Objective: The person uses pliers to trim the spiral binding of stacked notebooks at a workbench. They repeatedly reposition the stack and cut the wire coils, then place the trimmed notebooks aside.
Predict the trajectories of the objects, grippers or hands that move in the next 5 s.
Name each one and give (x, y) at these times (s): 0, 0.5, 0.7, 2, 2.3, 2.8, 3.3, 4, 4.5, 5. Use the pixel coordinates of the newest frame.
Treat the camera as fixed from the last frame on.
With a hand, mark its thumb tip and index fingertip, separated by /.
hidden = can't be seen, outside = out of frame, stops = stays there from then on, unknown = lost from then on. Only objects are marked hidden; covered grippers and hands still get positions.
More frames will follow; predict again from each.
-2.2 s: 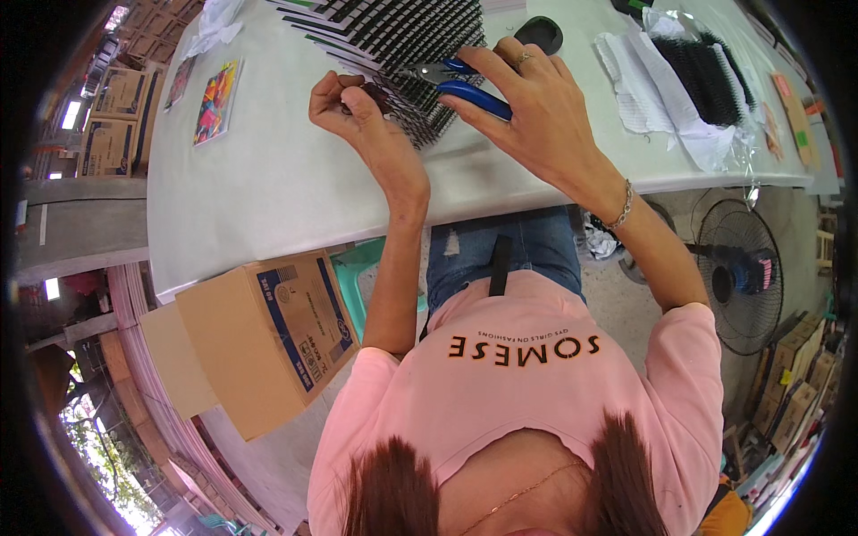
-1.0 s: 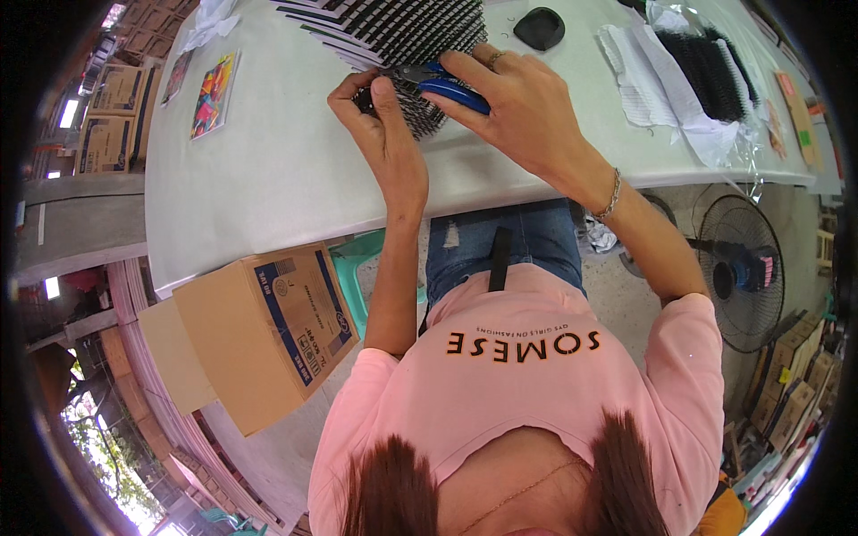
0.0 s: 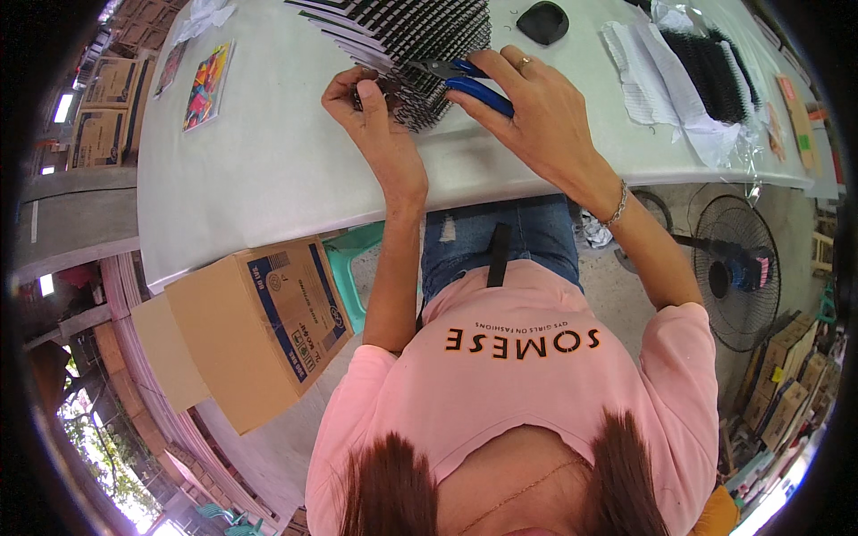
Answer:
blue-handled cutting pliers: (461, 76) (449, 80) (457, 83) (443, 88) (460, 85) (454, 87) (471, 92) (473, 93) (469, 90) (462, 96)
bunch of black spiral coil offcuts: (373, 96) (378, 97) (374, 102) (385, 106) (383, 106) (385, 108) (384, 112) (392, 112) stops
left hand: (365, 81)/(353, 70) (394, 80)/(381, 70) (378, 84)/(374, 76) (401, 89)/(385, 77) (397, 90)/(385, 77) (397, 93)/(384, 81) (389, 95)/(376, 85) (387, 98)/(386, 87) (414, 99)/(396, 86) (411, 97)/(399, 85)
right hand: (453, 103)/(473, 66) (445, 104)/(457, 64) (449, 108)/(465, 74) (437, 111)/(452, 65) (448, 110)/(466, 62) (448, 107)/(463, 69) (461, 113)/(477, 75) (463, 113)/(482, 83) (458, 113)/(473, 67) (454, 115)/(469, 85)

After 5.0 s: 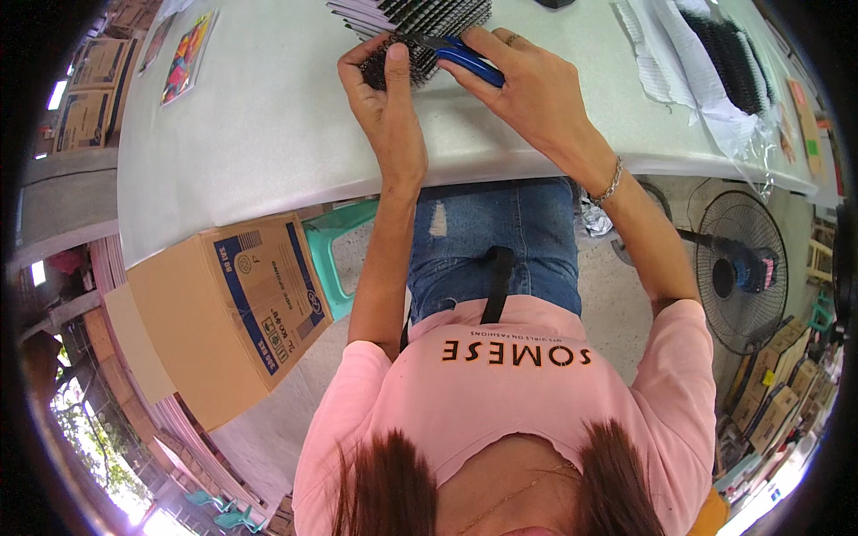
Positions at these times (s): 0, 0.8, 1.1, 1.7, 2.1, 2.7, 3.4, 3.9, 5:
blue-handled cutting pliers: (454, 51) (465, 55) (454, 55) (465, 57) (460, 56) (464, 58) (475, 64) (456, 67) (475, 74)
bunch of black spiral coil offcuts: (375, 70) (381, 73) (382, 73) (385, 77) (385, 79) (384, 80) (375, 84) (386, 83) (377, 87)
left hand: (394, 50)/(382, 40) (405, 60)/(384, 47) (403, 55)/(385, 46) (414, 61)/(392, 50) (410, 61)/(391, 53) (410, 61)/(390, 53) (381, 67)/(366, 59) (412, 64)/(396, 55) (399, 67)/(376, 61)
right hand: (445, 71)/(463, 40) (452, 79)/(472, 31) (444, 77)/(460, 42) (453, 81)/(471, 39) (449, 82)/(468, 33) (451, 82)/(471, 34) (462, 85)/(480, 52) (449, 86)/(464, 56) (463, 93)/(481, 65)

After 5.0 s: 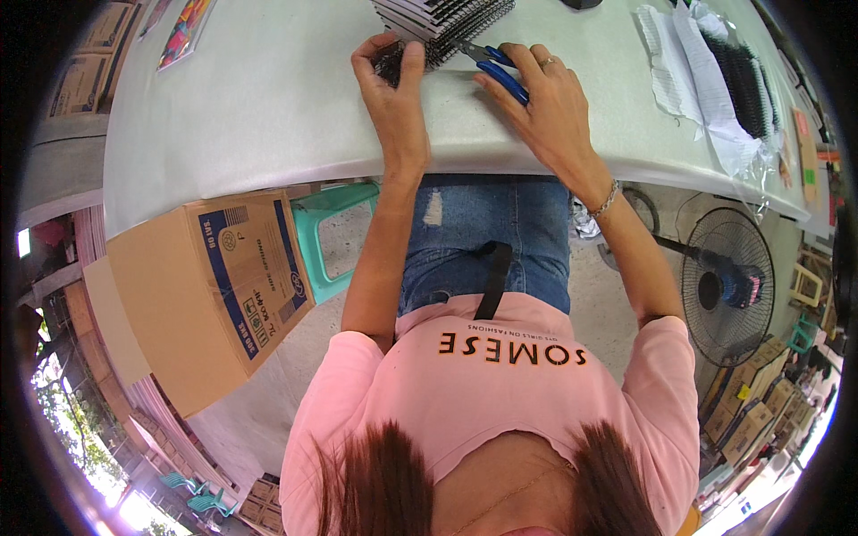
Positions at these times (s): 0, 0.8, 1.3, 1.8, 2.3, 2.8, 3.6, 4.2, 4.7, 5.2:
bunch of black spiral coil offcuts: (389, 64) (406, 67) (398, 65) (408, 68) (405, 70) (412, 68) (409, 64) (415, 68) (415, 66) (422, 69)
left hand: (415, 46)/(390, 38) (443, 56)/(421, 48) (427, 50)/(405, 43) (439, 58)/(409, 42) (431, 57)/(409, 50) (436, 64)/(410, 47) (425, 64)/(406, 48) (439, 66)/(417, 48) (438, 69)/(417, 50) (445, 72)/(425, 51)
right hand: (477, 80)/(499, 55) (466, 81)/(487, 46) (468, 75)/(490, 57) (466, 82)/(487, 43) (460, 81)/(482, 60) (466, 85)/(491, 50) (471, 84)/(494, 56) (467, 85)/(490, 60) (477, 84)/(501, 65) (473, 84)/(495, 60)

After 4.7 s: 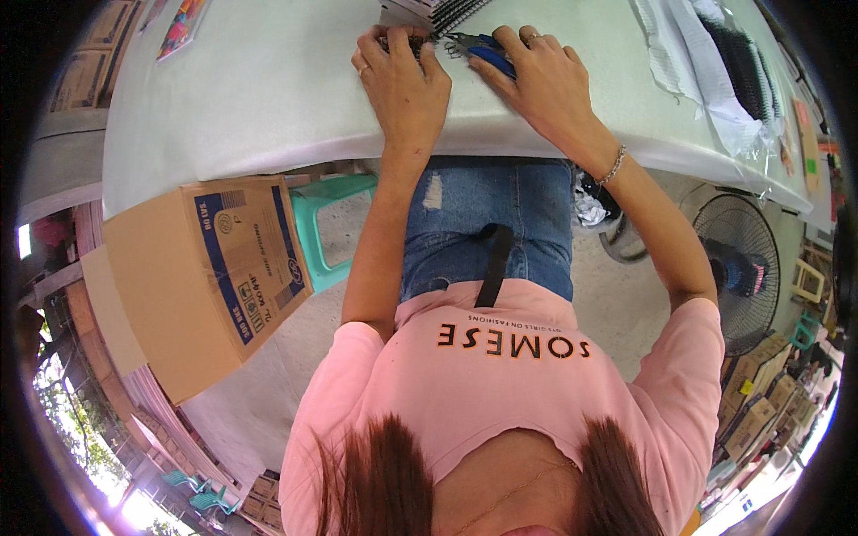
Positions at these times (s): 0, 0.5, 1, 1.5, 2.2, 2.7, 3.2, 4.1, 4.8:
blue-handled cutting pliers: (483, 48) (479, 49) (559, 31) (573, 37) (573, 37) (573, 37) (573, 37) outside outside
bunch of black spiral coil offcuts: (412, 46) (418, 49) (427, 56) (431, 57) (506, 68) (720, 170) hidden hidden hidden
left hand: (434, 48)/(413, 30) (442, 51)/(421, 32) (439, 60)/(416, 38) (430, 64)/(420, 37) (453, 77)/(432, 30) (467, 85)/(460, 45) (480, 94)/(475, 59) unknown
right hand: (474, 62)/(497, 44) (470, 62)/(491, 39) (539, 46)/(562, 13) (421, 108)/(428, 38) (490, 69)/(494, 55) (741, 162)/(721, 149) (672, 190)/(667, 189) outside unknown

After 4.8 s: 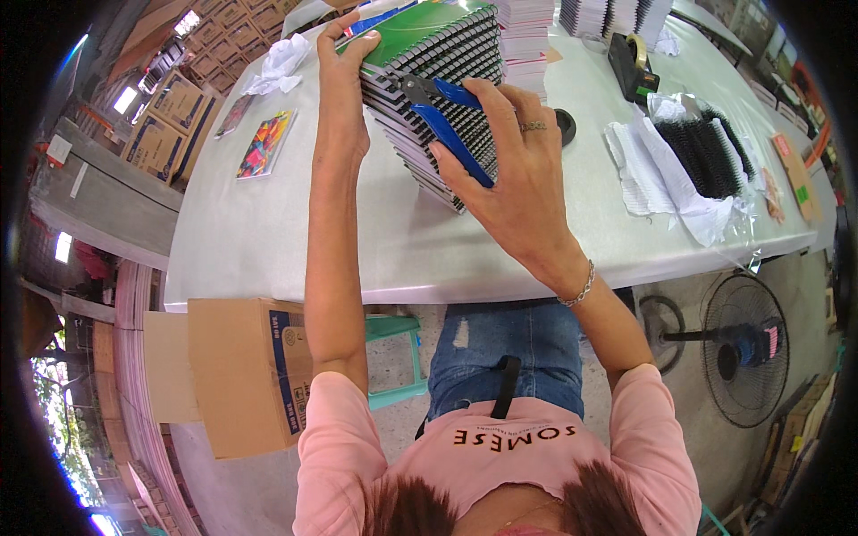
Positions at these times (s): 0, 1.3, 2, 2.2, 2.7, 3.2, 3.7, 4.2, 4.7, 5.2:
blue-handled cutting pliers: (445, 114) (449, 135) (451, 144) (449, 140) (461, 140) (451, 142) (450, 152) (443, 163) (452, 148) (445, 150)
left hand: (369, 34)/(358, 19) (367, 35)/(362, 26) (366, 34)/(369, 24) (365, 35)/(368, 22) (369, 33)/(373, 22) stops
right hand: (441, 153)/(473, 87) (446, 172)/(476, 111) (449, 178)/(478, 120) (450, 171)/(467, 131) (453, 174)/(484, 120) (445, 170)/(463, 129) (444, 184)/(473, 128) (453, 172)/(445, 172) (441, 183)/(476, 125) (431, 186)/(468, 129)

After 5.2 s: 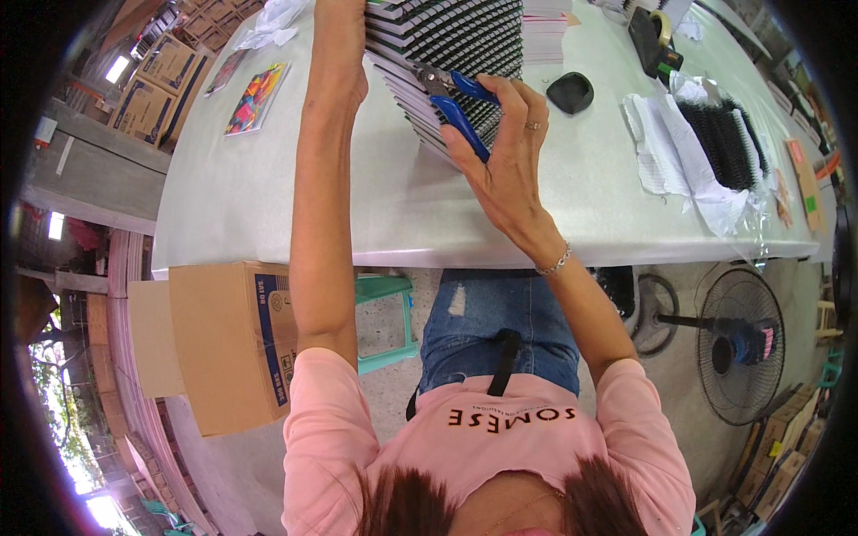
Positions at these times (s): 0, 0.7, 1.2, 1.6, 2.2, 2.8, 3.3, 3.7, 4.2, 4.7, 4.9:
blue-handled cutting pliers: (456, 100) (445, 100) (467, 105) (454, 116) (468, 110) (471, 116) (483, 117) (472, 121) (475, 127) (468, 126) (485, 130)
right hand: (437, 140)/(483, 80) (453, 126)/(447, 106) (453, 142)/(492, 88) (459, 134)/(457, 115) (457, 140)/(487, 91) (460, 147)/(491, 97) (467, 150)/(496, 103) (459, 150)/(483, 112) (462, 158)/(494, 109) (475, 149)/(471, 133) (470, 160)/(497, 114)

